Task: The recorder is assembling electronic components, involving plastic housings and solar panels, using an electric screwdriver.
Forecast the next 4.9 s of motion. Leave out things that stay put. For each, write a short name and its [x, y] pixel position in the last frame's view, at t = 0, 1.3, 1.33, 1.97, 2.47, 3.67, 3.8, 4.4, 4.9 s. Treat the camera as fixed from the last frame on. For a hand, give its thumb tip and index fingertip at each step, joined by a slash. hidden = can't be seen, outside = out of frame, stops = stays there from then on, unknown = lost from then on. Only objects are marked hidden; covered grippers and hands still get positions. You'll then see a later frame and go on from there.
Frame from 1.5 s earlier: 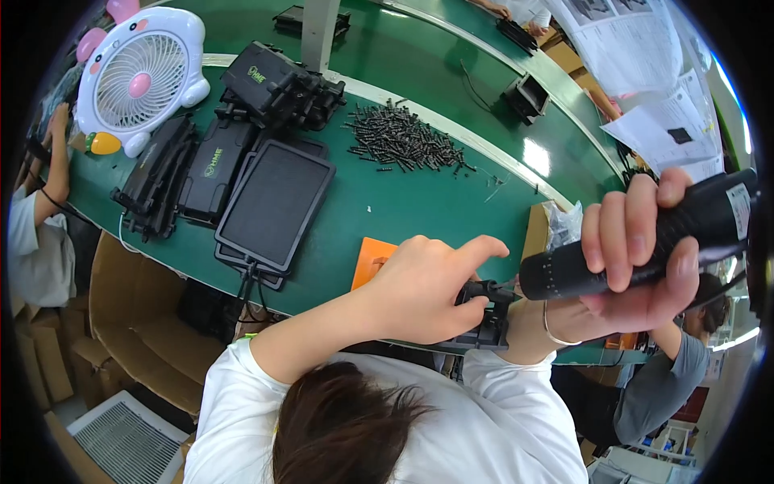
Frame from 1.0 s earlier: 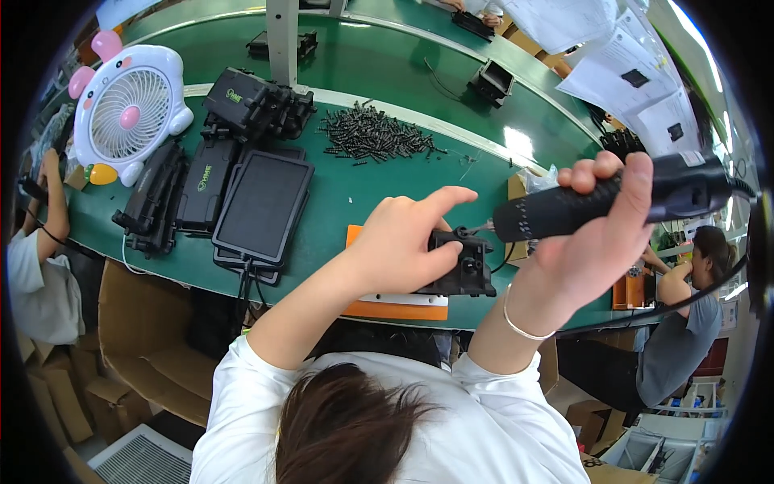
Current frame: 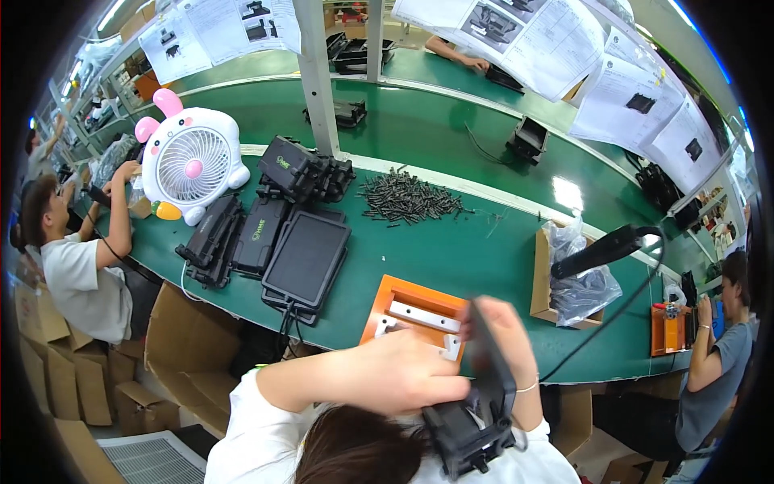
black housing with hinged solar panel: [474, 405] [417, 395] [417, 393] [440, 329] [470, 319] [488, 242] [485, 245] [482, 250] [480, 254]
left hand: [438, 404]/[447, 395] [400, 372]/[399, 353] [406, 374]/[405, 354] [405, 325]/[411, 314] [442, 302]/[438, 285] [468, 247]/[478, 206] [462, 250]/[474, 211] [464, 260]/[482, 209] [449, 257]/[472, 242]
right hand: [476, 306]/[464, 322] [453, 268]/[427, 271] [444, 273]/[420, 281] [501, 376]/[474, 312] [553, 324]/[518, 271] [490, 257]/[519, 225] [490, 259]/[515, 227] [480, 263]/[510, 234] [561, 314]/[564, 307]

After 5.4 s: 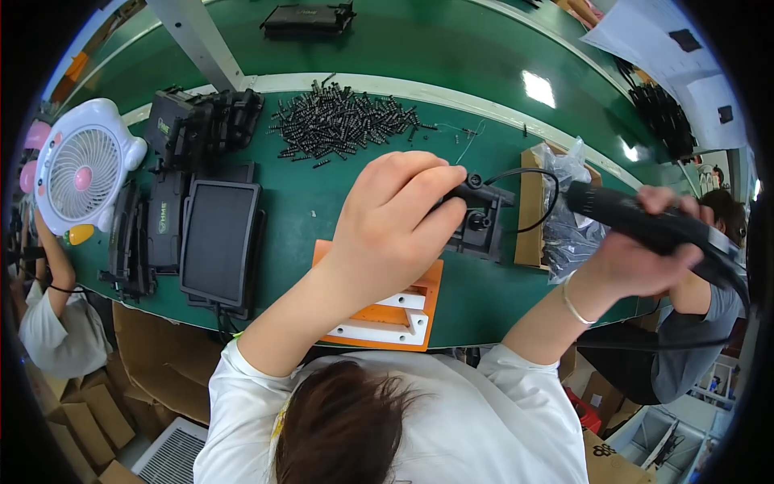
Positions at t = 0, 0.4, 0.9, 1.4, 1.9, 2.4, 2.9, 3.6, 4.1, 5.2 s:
black electric screwdriver: [641, 221] [601, 137] [573, 125] [623, 131] [666, 186] [634, 238] [612, 216] stops
black housing with hinged solar panel: [466, 220] [495, 238] [512, 240] [513, 213] [499, 189] [442, 193] [438, 328] [404, 347] [368, 233] outside
left hand: [437, 219]/[451, 205] [450, 224]/[450, 212] [451, 228]/[454, 210] [448, 209]/[458, 201] [443, 192]/[458, 184] [414, 226]/[418, 196] [425, 367]/[438, 358] [319, 408]/[329, 401] [329, 228]/[332, 183] [223, 314]/[218, 322]

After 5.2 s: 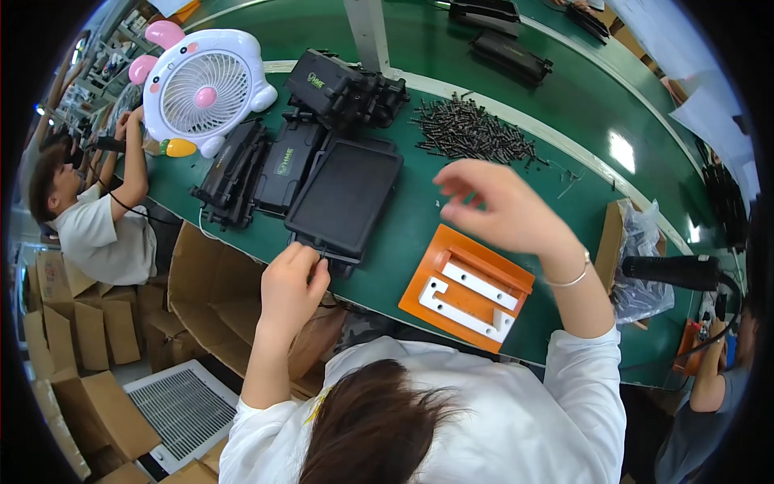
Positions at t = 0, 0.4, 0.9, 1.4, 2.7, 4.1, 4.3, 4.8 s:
black plastic housing: [510, 56] [510, 56] [525, 62] [509, 58] [510, 341] [501, 333] [501, 338] [510, 327]
black solar panel with cable: [345, 197] [542, 222] [527, 275] [522, 315] [512, 268] [491, 301] [491, 302] [492, 289]
left hand: [322, 264]/[314, 269] [462, 311]/[451, 288] [514, 75]/[507, 62] [548, 77]/[542, 72] [496, 228]/[524, 203] [477, 329]/[498, 293] [480, 319]/[491, 293] [546, 167]/[547, 162]
right hand: [450, 213]/[442, 183] [558, 251]/[569, 227] [555, 299]/[561, 278] [594, 349]/[579, 323] [538, 338]/[559, 318] [503, 355]/[500, 326] [496, 352]/[496, 315] [500, 347]/[504, 301]

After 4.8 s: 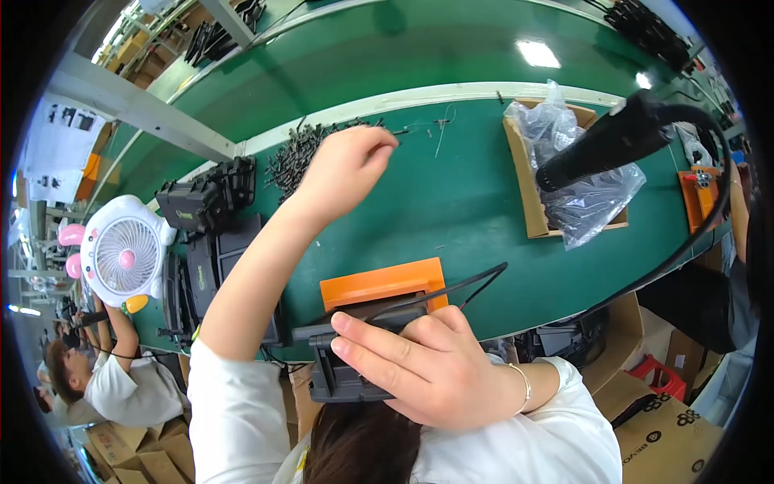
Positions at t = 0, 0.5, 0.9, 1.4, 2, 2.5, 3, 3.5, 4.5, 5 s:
black electric screwdriver: [602, 145] [602, 145] [602, 145] [602, 145] [602, 145] [601, 151] [515, 345] [386, 349] [456, 248] [501, 413]
black plastic housing: [348, 373] [333, 371] [323, 370] [393, 364] [388, 360] [370, 372] [390, 363] [394, 361] [397, 351] [384, 344]
black solar panel with cable: [369, 318] [361, 326] [360, 319] [404, 351] [382, 339] [363, 328] [370, 324] [378, 323] [383, 319] [370, 314]
left hand: [387, 151]/[390, 143] [376, 133]/[373, 133] [308, 340]/[318, 337] [339, 348]/[340, 342] [356, 336]/[397, 295] [357, 350]/[350, 268] [369, 339]/[357, 272] [383, 339]/[369, 276] [387, 329]/[368, 276] [368, 317]/[349, 261]
right hand: [388, 376]/[347, 344] [367, 371]/[326, 347] [371, 367]/[330, 344] [413, 362]/[384, 326] [578, 182]/[609, 165] [587, 131]/[603, 113] unknown

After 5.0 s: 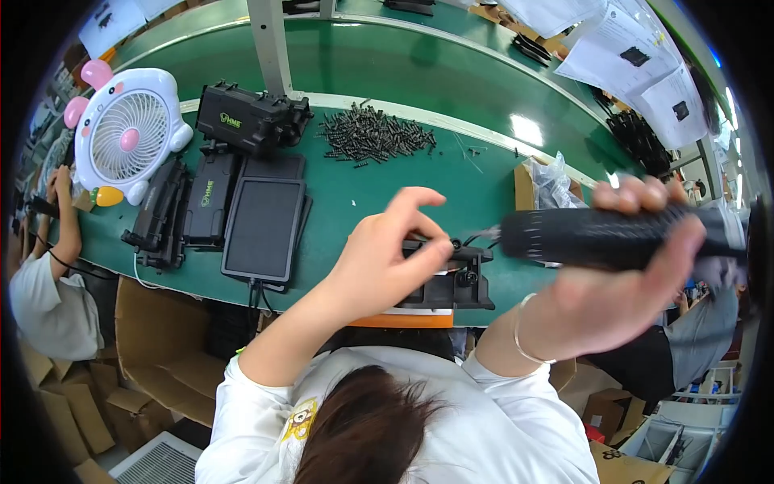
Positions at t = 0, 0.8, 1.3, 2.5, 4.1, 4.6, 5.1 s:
black electric screwdriver: [614, 237] [590, 184] [590, 184] [604, 158] [568, 134] [564, 130] [605, 164]
black plastic housing: [445, 281] [473, 377] [440, 390] [454, 187] hidden [453, 186] [459, 179]
black solar panel with cable: [441, 252] [511, 298] [501, 294] [459, 164] hidden [457, 164] [465, 156]
left hand: [441, 252]/[438, 205] [440, 331]/[453, 319] [379, 340]/[383, 334] [455, 193]/[454, 190] unknown
right hand: [698, 234]/[676, 199] [480, 242]/[463, 258] [504, 218]/[485, 231] [592, 150]/[613, 116] [567, 122]/[575, 102] [541, 113]/[558, 106] [605, 134]/[622, 154]

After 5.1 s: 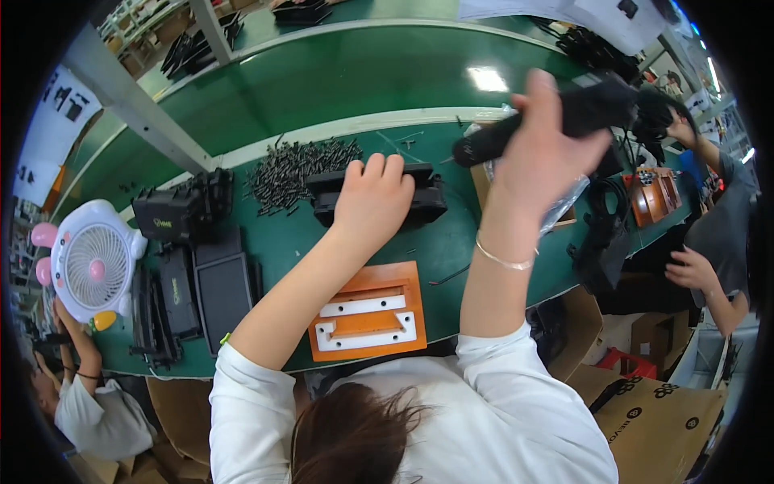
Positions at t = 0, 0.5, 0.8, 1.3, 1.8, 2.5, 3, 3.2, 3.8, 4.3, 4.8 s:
black electric screwdriver: [544, 125] [641, 288] [620, 275] [484, 119] stops
black plastic housing: [377, 202] [347, 76] [312, 67] stops
black solar panel with cable: [369, 177] [340, 55] [308, 53] stops
black solar panel with cable: [226, 301] [226, 301] [226, 301] [226, 301] [226, 310] [218, 329] [375, 286] [372, 300] [367, 307] [321, 302] [333, 284]
left hand: [394, 190]/[393, 184] [319, 65]/[323, 71] [293, 76]/[295, 79] [275, 381]/[261, 385] [270, 365]/[264, 373] [297, 387]/[291, 382] [166, 231]/[148, 198] [130, 198]/[132, 198] [205, 237]/[186, 210] [182, 251]/[172, 220] [174, 240]/[177, 203]
right hand: [539, 74]/[574, 88] [627, 263]/[656, 255] [613, 249]/[636, 234] [527, 242]/[543, 231] [444, 259]/[450, 242] [372, 307]/[361, 275] [415, 289]/[415, 271] [424, 300]/[414, 282] [423, 315]/[415, 295] [415, 328]/[406, 308] [410, 321]/[400, 301]

